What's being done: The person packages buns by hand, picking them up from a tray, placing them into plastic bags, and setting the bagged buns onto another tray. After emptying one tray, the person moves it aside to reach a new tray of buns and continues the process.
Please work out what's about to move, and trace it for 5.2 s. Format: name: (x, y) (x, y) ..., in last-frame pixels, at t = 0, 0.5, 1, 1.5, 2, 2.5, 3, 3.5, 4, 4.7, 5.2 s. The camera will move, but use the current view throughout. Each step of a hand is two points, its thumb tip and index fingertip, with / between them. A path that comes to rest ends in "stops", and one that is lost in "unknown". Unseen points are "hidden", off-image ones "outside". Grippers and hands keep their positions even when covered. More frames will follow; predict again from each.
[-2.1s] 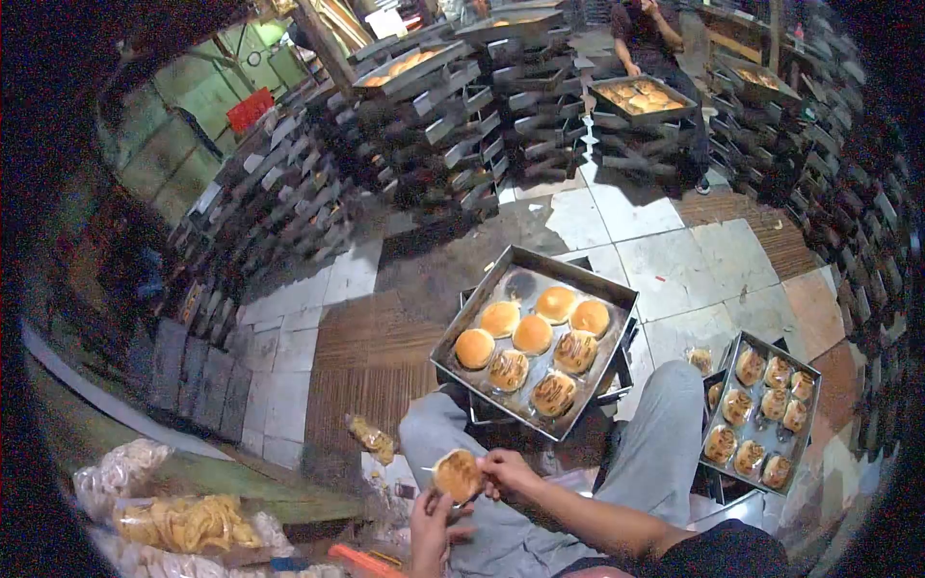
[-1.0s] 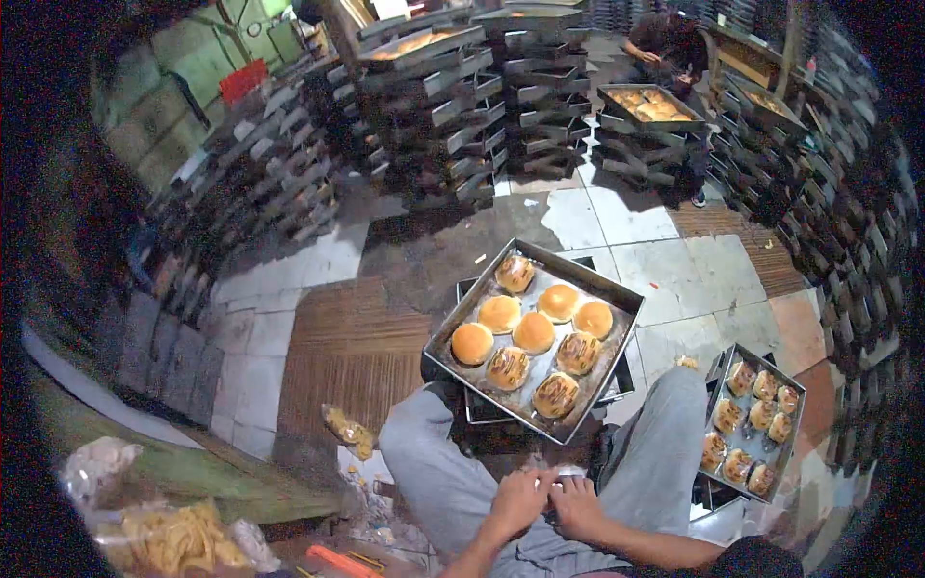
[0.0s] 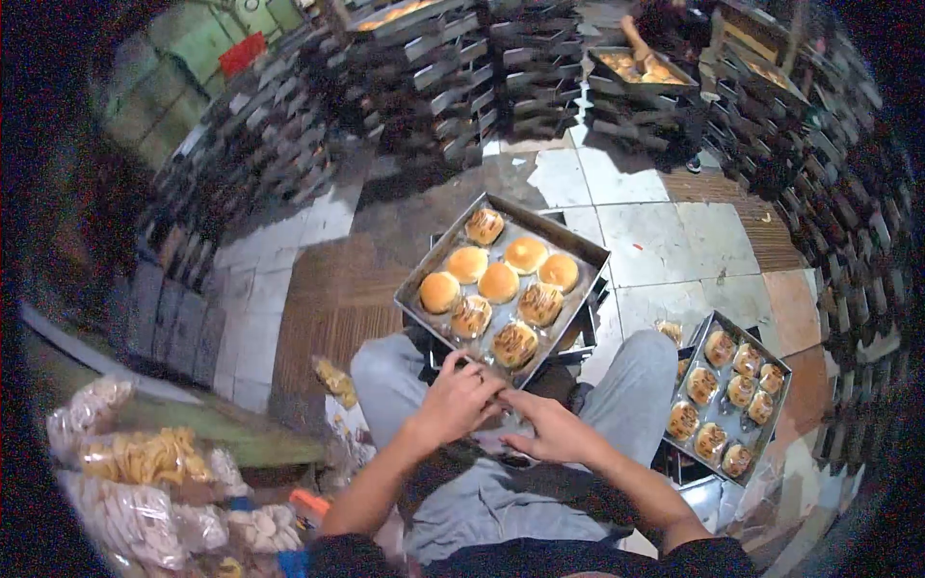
round golden bun: (558, 272) (558, 272) (560, 276) (544, 353) (448, 340) (440, 340) (411, 413) (436, 418) (415, 402) (465, 397) (565, 274)
clear plastic bag: (496, 405) (447, 334) (406, 320) (425, 332) (438, 334) (448, 344) (415, 411) (443, 414) (423, 400) (466, 396) (565, 276)
left hand: (498, 405)/(502, 388) (427, 332)/(440, 326) (369, 313)/(389, 303) (389, 327)/(405, 317) (407, 344)/(433, 327) (405, 341)/(428, 324) (383, 419)/(376, 415) (382, 407)/(378, 411) (347, 386)/(343, 395) (456, 432)/(437, 409) (490, 425)/(488, 420)
right hand: (505, 440)/(500, 395) (439, 400)/(436, 352) (558, 254)/(558, 266) (554, 368)/(537, 341) (452, 391)/(436, 361) (430, 444)/(435, 442) (426, 403)/(424, 396) (438, 385)/(440, 382) (412, 353)/(420, 357) (475, 378)/(467, 378) (510, 417)/(516, 412)

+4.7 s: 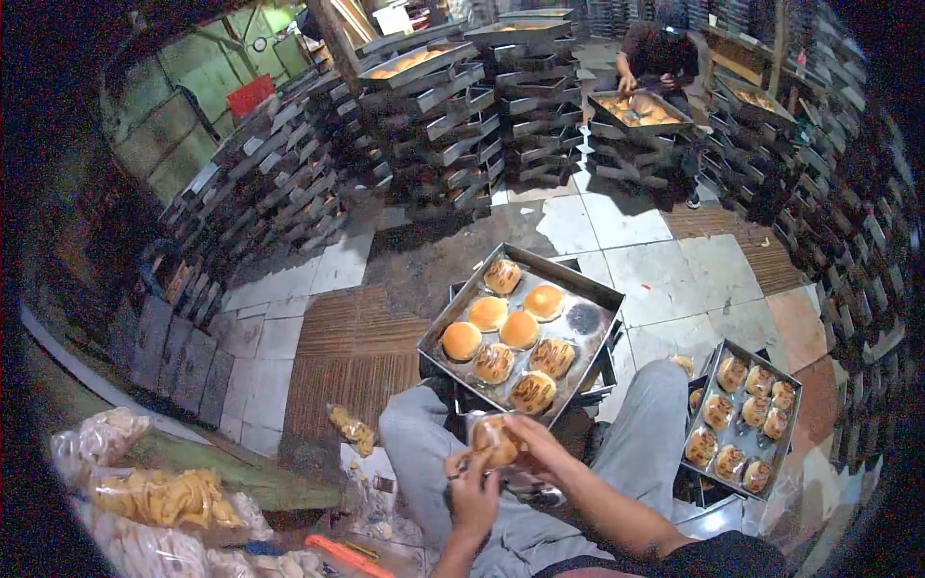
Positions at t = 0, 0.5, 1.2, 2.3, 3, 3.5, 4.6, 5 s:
round golden bun: (494, 441) (583, 322) stops
round golden bun: (545, 302) (545, 302) (545, 302) (547, 307) (500, 416) (484, 398) (448, 458) (458, 465)
clear plastic bag: (494, 439) (583, 323) stops
clear plastic bag: hidden (535, 471) (529, 452) (434, 382) (458, 376) (487, 388) (449, 457) (466, 463)
left hand: (491, 473)/(473, 452) (521, 465)/(518, 461) (525, 454)/(522, 445) (389, 370)/(407, 355) (437, 374)/(461, 360) (445, 392)/(466, 379) (415, 463)/(412, 462) (411, 460)/(407, 465)
right hand: (507, 421)/(497, 422) (539, 457)/(544, 453) (542, 456)/(544, 445) (532, 286)/(546, 288) (506, 444)/(507, 398) (495, 440)/(476, 413) (468, 440)/(462, 433) (471, 438)/(470, 436)

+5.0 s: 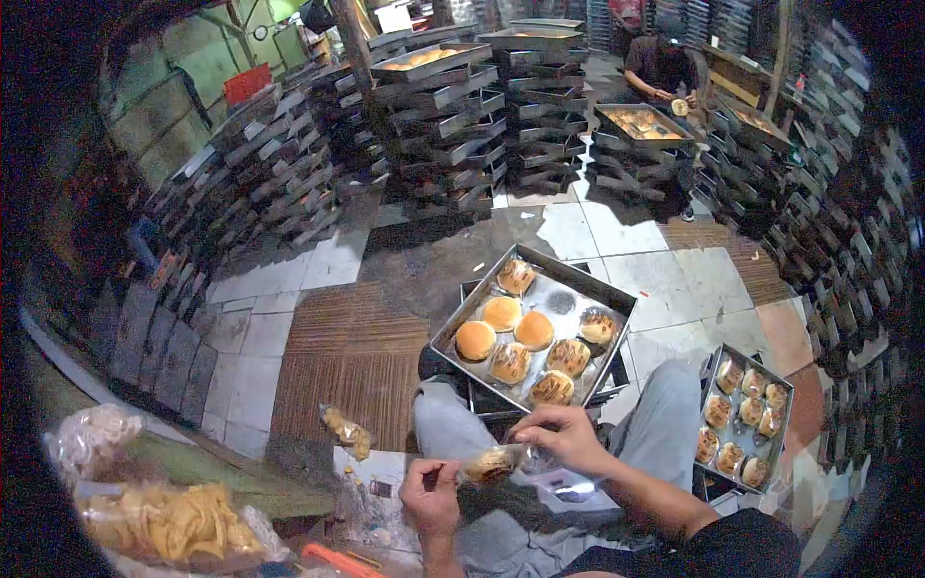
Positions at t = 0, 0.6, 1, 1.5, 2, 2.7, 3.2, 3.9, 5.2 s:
round golden bun: (490, 465) (484, 450) (469, 465) (539, 335) (560, 293) stops
round golden bun: (533, 331) (533, 331) (533, 331) (533, 331) (533, 331) (533, 331) (533, 331) (545, 335) (457, 392)
clear plastic bag: (493, 464) (483, 449) (465, 466) (539, 336) (560, 293) stops
clear plastic bag: hidden hidden hidden hidden (548, 456) (574, 443) (457, 378) (458, 381) (459, 396)
left hand: (451, 461)/(445, 467) (435, 429)/(430, 439) (458, 484)/(451, 489) (508, 399)/(496, 381) (551, 462)/(546, 458) (571, 444)/(587, 421) (432, 372)/(449, 367) (429, 373)/(446, 359) (427, 403)/(456, 377)
right hand: (520, 434)/(515, 432) (495, 398)/(497, 402) (500, 443)/(501, 457) (562, 316)/(559, 337) (555, 484)/(553, 465) (573, 472)/(568, 430) (521, 397)/(517, 373) (568, 327)/(564, 321) (527, 436)/(525, 430)

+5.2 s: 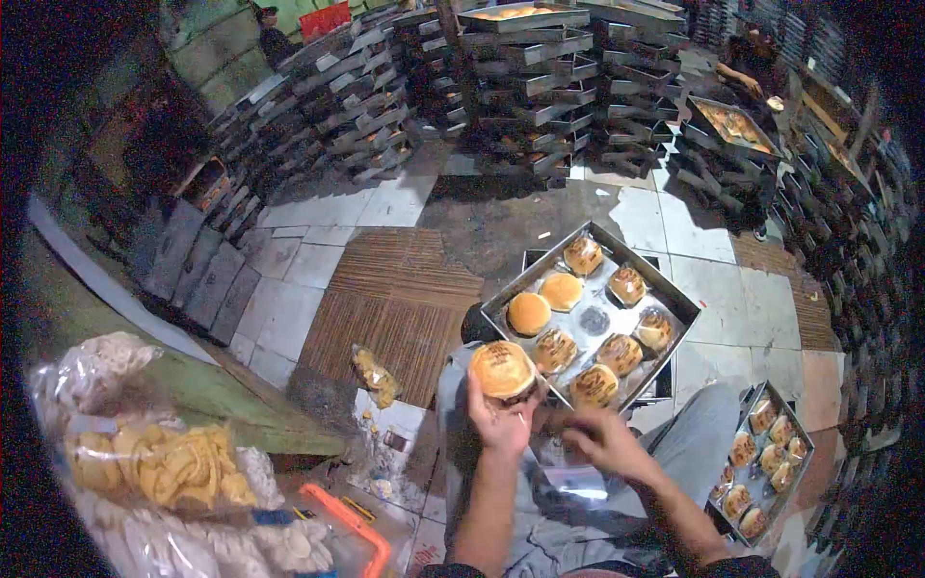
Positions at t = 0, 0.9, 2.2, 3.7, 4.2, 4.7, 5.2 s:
round golden bun: (502, 371) (528, 441) (546, 374) (594, 313) stops
round golden bun: (529, 312) (529, 312) (529, 312) (529, 312) (513, 309) (578, 322) (616, 366)
round golden bun: (561, 290) (561, 290) (561, 290) (561, 290) (561, 290) (566, 329) (596, 390)
clear plastic bag: (503, 376) (530, 435) (545, 373) (594, 313) stops
clear plastic bag: hidden hidden hidden (592, 382) (464, 343) (486, 353) (563, 389)
left hand: (467, 377)/(504, 355) (477, 420)/(469, 422) (542, 433)/(534, 419) (607, 392)/(580, 357) (433, 334)/(454, 318) (453, 344)/(475, 327) (535, 369)/(560, 355)
right hand: (564, 437)/(562, 429) (550, 402)/(548, 400) (566, 372)/(565, 368) (569, 459)/(604, 390) (503, 315)/(508, 298) (590, 328)/(586, 310) (648, 356)/(626, 354)

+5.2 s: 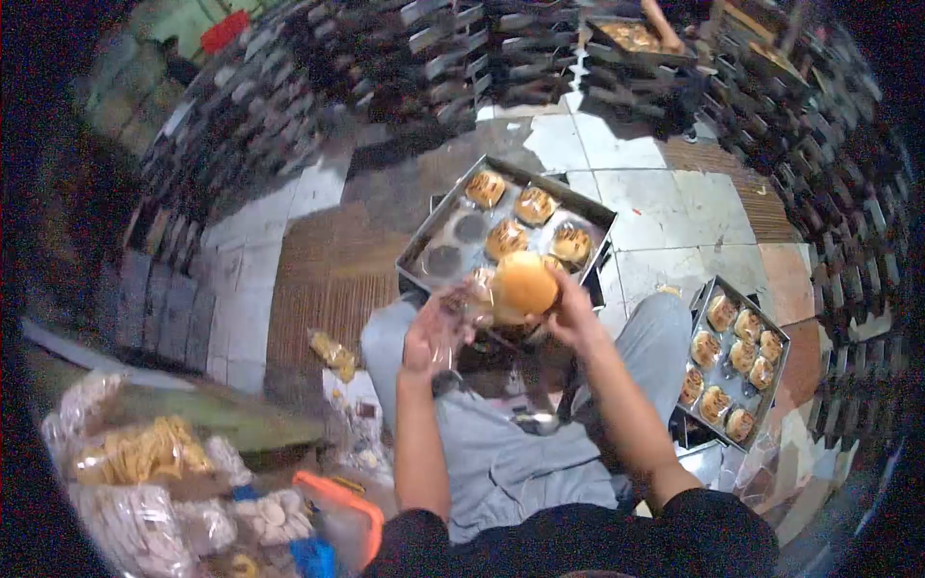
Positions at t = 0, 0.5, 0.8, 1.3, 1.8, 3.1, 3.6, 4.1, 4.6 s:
round golden bun: (526, 283) (557, 250) (590, 213) (504, 378) (438, 349) (423, 365) (456, 372) (440, 379) (438, 387)
round golden bun: (510, 311) (518, 293) stops
clear plastic bag: (457, 312) (514, 301) (503, 307) (416, 302) (434, 304) (432, 362) (467, 363) (446, 373) (443, 387)
left hand: (421, 298)/(446, 281) (491, 274)/(506, 283) (469, 262)/(488, 270) (377, 302)/(403, 291) (386, 309)/(408, 292) (380, 370)/(373, 363) (377, 343)/(371, 350) (351, 355)/(347, 362) (430, 416)/(413, 406)
right hand: (551, 265)/(530, 269) (571, 241)/(554, 237) (611, 211)/(589, 203) (531, 361)/(500, 360) (451, 383)/(424, 346) (422, 353)/(419, 344) (423, 329)/(426, 328) (408, 324)/(416, 325) (453, 363)/(448, 370)

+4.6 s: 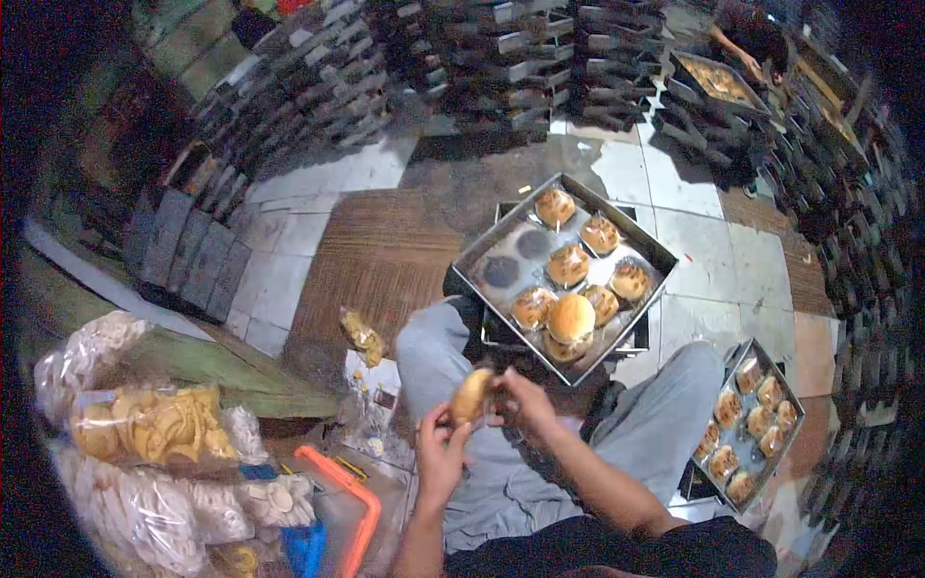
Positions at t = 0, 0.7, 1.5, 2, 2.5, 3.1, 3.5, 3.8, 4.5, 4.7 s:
round golden bun: (471, 396) (537, 235) (516, 254) stops
round golden bun: (571, 318) (571, 318) (571, 318) (571, 318) (569, 316) (487, 372) (477, 348) (478, 336) (536, 332) (473, 330)
clear plastic bag: (474, 396) (537, 235) (516, 254) stops
clear plastic bag: hidden (543, 424) (558, 392) (524, 313) (476, 312) (473, 321) (448, 302) (452, 299) (536, 336) (476, 335)
left hand: (466, 429)/(450, 414) (400, 398)/(387, 379) (551, 375)/(564, 360) (518, 347)/(511, 308) (449, 298)/(469, 288) (437, 315)/(473, 300) (421, 313)/(442, 291) (427, 309)/(445, 288) (491, 350)/(517, 320) (431, 334)/(474, 309)
right hand: (500, 381)/(492, 385) (547, 444)/(548, 434) (570, 418)/(572, 382) (516, 381)/(538, 312) (574, 315)/(596, 303) (514, 392)/(512, 362) (503, 387)/(489, 364) (506, 363)/(489, 338) (526, 409)/(528, 395) (536, 447)/(532, 438)

